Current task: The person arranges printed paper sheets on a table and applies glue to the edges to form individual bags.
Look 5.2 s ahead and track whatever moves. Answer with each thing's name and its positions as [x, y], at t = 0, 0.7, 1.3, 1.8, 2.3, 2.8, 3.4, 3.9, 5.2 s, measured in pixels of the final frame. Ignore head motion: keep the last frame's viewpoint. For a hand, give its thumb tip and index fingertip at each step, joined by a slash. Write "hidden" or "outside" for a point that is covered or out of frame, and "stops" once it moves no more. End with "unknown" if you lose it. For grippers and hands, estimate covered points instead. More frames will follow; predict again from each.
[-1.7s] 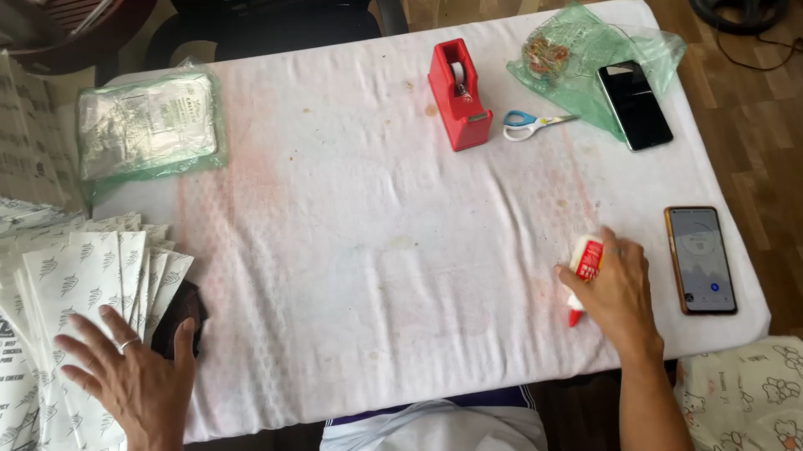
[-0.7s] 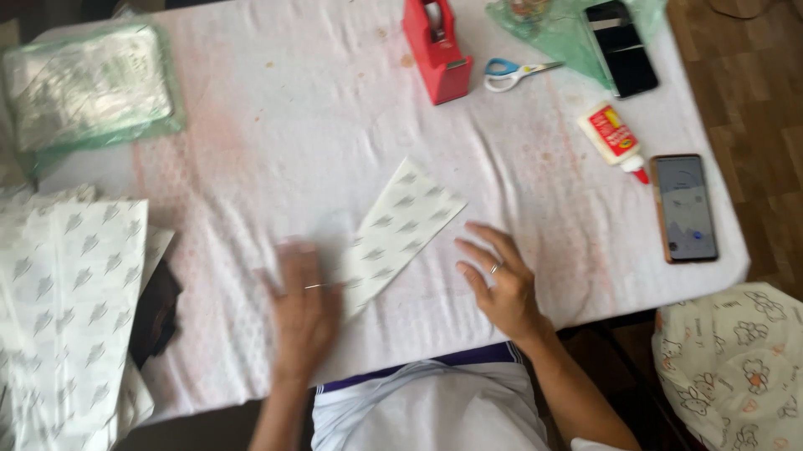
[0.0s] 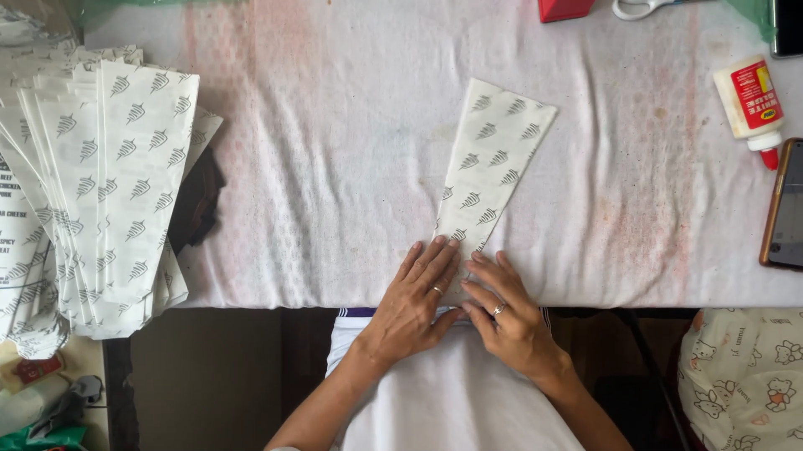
printed tapered paper sheet: [487, 175] [454, 189] [454, 188] [454, 189] [507, 189] [602, 182] [608, 182] [608, 182] [652, 187]
printed tapered paper sheet: [141, 175] [141, 175] [141, 175] [141, 175] [141, 175] [391, 174] [480, 189] [480, 191] [578, 177]
left hand: [468, 309]/[462, 256] [452, 302]/[448, 296] [448, 296]/[441, 297] [438, 296]/[439, 287] [273, 222]/[251, 195] [446, 237]/[414, 202] [472, 308]/[470, 296] [470, 305]/[467, 301] [547, 287]/[571, 253]
right hand: [460, 301]/[459, 282] [460, 299]/[464, 295] [461, 294]/[465, 294] [468, 292]/[469, 289] [488, 281]/[490, 246] [570, 277]/[578, 244] [478, 310]/[484, 297] [482, 303]/[486, 300] [607, 270]/[616, 247]

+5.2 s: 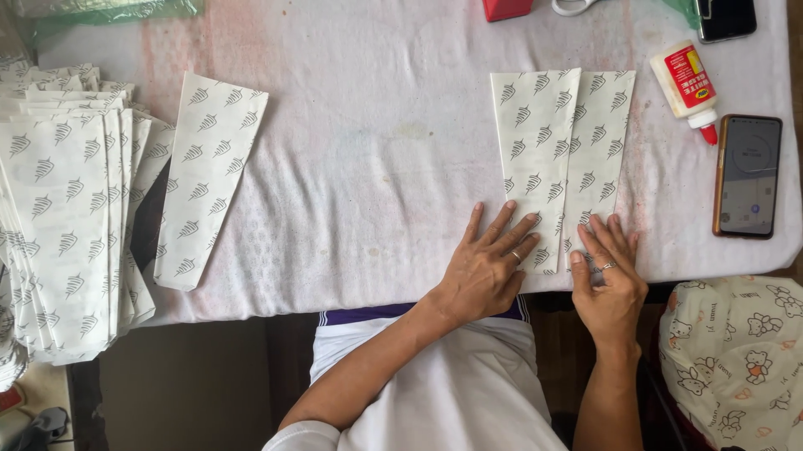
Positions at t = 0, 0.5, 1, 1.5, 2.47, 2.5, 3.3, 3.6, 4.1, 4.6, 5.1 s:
printed tapered paper sheet: [600, 163] [596, 138] [620, 128] stops
printed tapered paper sheet: [536, 163] [524, 138] [524, 139] [562, 125] stops
printed tapered paper sheet: [207, 175] [207, 175] [207, 175] [358, 152] [462, 131] [463, 131] [466, 132] [477, 131] [509, 126] [514, 122] [514, 122]
printed tapered paper sheet: [60, 228] [60, 228] [60, 228] [60, 228] [60, 228] [60, 228] [60, 228] [60, 228] [73, 216] [371, 185] [417, 152]
left hand: [519, 273]/[538, 238] [509, 248]/[528, 207] [356, 193]/[366, 163] [391, 187]/[336, 157] [470, 249]/[467, 239] [470, 249]/[468, 240] [458, 237]/[466, 225] [407, 218]/[412, 212] [181, 198]/[118, 182] [449, 201]/[421, 154] [450, 224]/[442, 175]
right hand: [574, 251]/[579, 228] [574, 224]/[580, 198] [515, 223]/[526, 184] [545, 216]/[552, 176] [481, 250]/[479, 241] [481, 250]/[479, 243] [492, 234]/[486, 225] [473, 237]/[474, 208] [534, 233]/[549, 200] [500, 238]/[508, 204] [504, 235]/[505, 206]

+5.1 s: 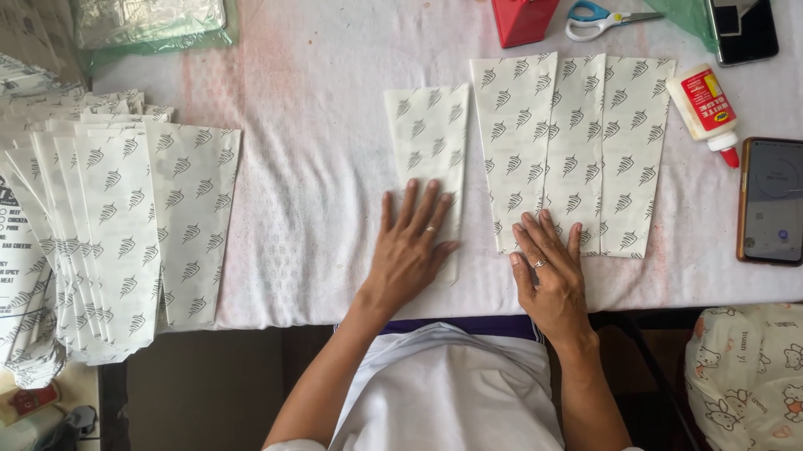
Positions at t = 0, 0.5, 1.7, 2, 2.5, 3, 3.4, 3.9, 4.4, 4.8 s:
printed tapered paper sheet: [428, 173] [460, 151] [462, 149] [461, 150] [473, 152] stops
printed tapered paper sheet: [122, 228] [122, 228] [122, 228] [122, 228] [122, 228] [113, 230] [362, 170] [389, 159] [420, 152] [426, 152]
printed tapered paper sheet: hidden hidden hidden hidden hidden hidden [289, 184] [319, 177] stops
left hand: [459, 243]/[452, 195] [466, 262]/[460, 255] [467, 251]/[459, 248] [450, 253]/[461, 238] [464, 253]/[481, 231] [145, 217]/[120, 184] [322, 174]/[288, 147] [425, 217]/[424, 179] [435, 259]/[433, 245] [435, 259]/[436, 248]
right hand: [512, 255]/[514, 226] [481, 264]/[481, 246] [472, 252]/[480, 252] [484, 250]/[476, 243] [523, 253]/[524, 230] [477, 249]/[475, 220] [472, 250]/[470, 222] [473, 253]/[468, 229] [450, 263]/[446, 247] [445, 263]/[445, 256]

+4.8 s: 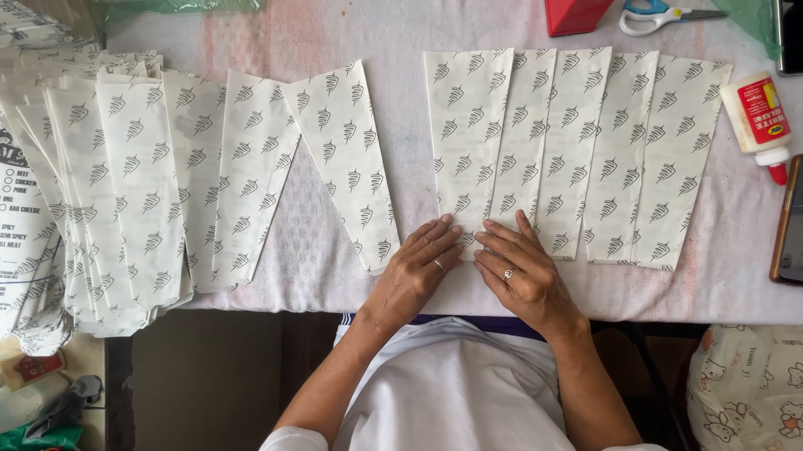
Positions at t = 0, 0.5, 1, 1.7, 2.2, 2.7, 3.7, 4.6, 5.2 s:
printed tapered paper sheet: [348, 160] [348, 160] [351, 159] [413, 143] [410, 145] [411, 142] [424, 152] stops
printed tapered paper sheet: [253, 172] [253, 172] [253, 172] [253, 172] [253, 172] [253, 172] [367, 144] [360, 152] [345, 158]
left hand: [463, 257]/[465, 246] [458, 248]/[461, 240] [374, 222]/[371, 186] [418, 255]/[416, 238] [413, 260]/[410, 248] [410, 244]/[407, 237] [366, 209]/[374, 171] [386, 210]/[380, 166] [362, 267]/[358, 253]
right hand: [473, 261]/[474, 254] [473, 251]/[477, 246] [480, 253]/[464, 239] [441, 255]/[433, 241] [423, 254]/[429, 250] [423, 248]/[429, 245] [423, 258]/[402, 243] [423, 259]/[406, 243] [376, 267]/[372, 253]

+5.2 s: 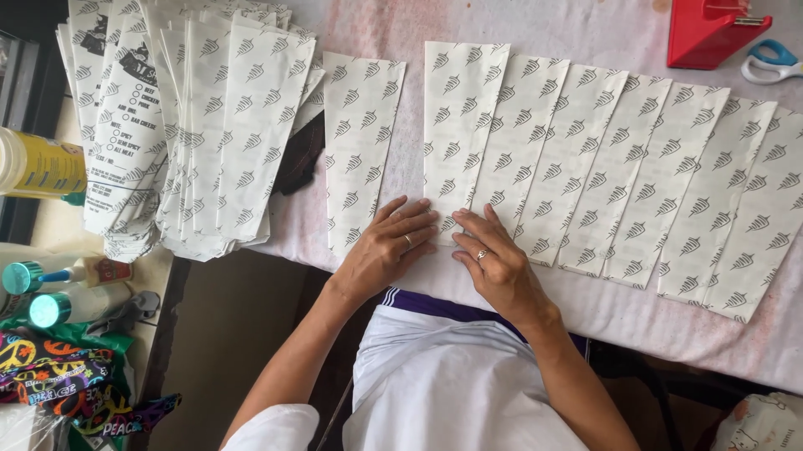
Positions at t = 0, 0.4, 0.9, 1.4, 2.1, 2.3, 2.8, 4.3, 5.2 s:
printed tapered paper sheet: [459, 138] [467, 137] [468, 137] [476, 143] stops
printed tapered paper sheet: [359, 148] [359, 148] [359, 148] [392, 134] [398, 129] [404, 128] [408, 123] [414, 144] [414, 144]
printed tapered paper sheet: [260, 125] [260, 125] [260, 125] [260, 125] [260, 125] [260, 125] [260, 125] [301, 112] [360, 123]
left hand: [439, 248]/[440, 233] [438, 242]/[438, 235] [427, 233]/[435, 223] [386, 207]/[415, 159] [396, 245]/[370, 181] [394, 251]/[392, 210] [388, 236]/[390, 225] [307, 167]/[308, 158] [350, 177]/[351, 161]
right hand: [454, 250]/[454, 236] [448, 247]/[452, 243] [452, 240]/[453, 233] [458, 242]/[438, 224] [405, 240]/[408, 222] [405, 242]/[411, 231] [398, 240]/[404, 233] [406, 235]/[397, 220] [404, 235]/[392, 219]

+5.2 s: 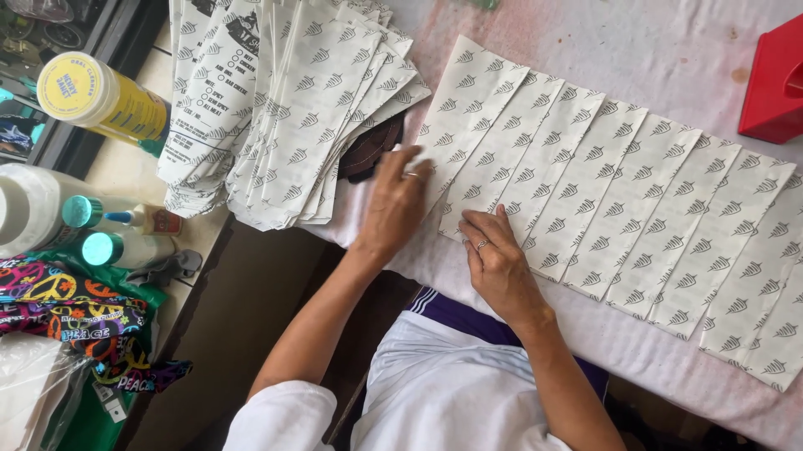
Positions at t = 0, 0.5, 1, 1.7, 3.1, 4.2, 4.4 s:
dark brown cloth: [371, 150] [375, 156] [383, 121] [475, 344] [459, 337] stops
left hand: [428, 173]/[430, 158] [342, 181]/[349, 177] [349, 159]/[351, 152] [416, 233]/[423, 228] [404, 216]/[405, 213] [391, 194]/[397, 190] [367, 131]/[363, 99]
right hand: [467, 239]/[460, 221] [465, 240]/[458, 221] [468, 240]/[460, 221] [504, 353]/[507, 338] [416, 221]/[420, 220] [425, 221]/[423, 212] [425, 222]/[422, 210]

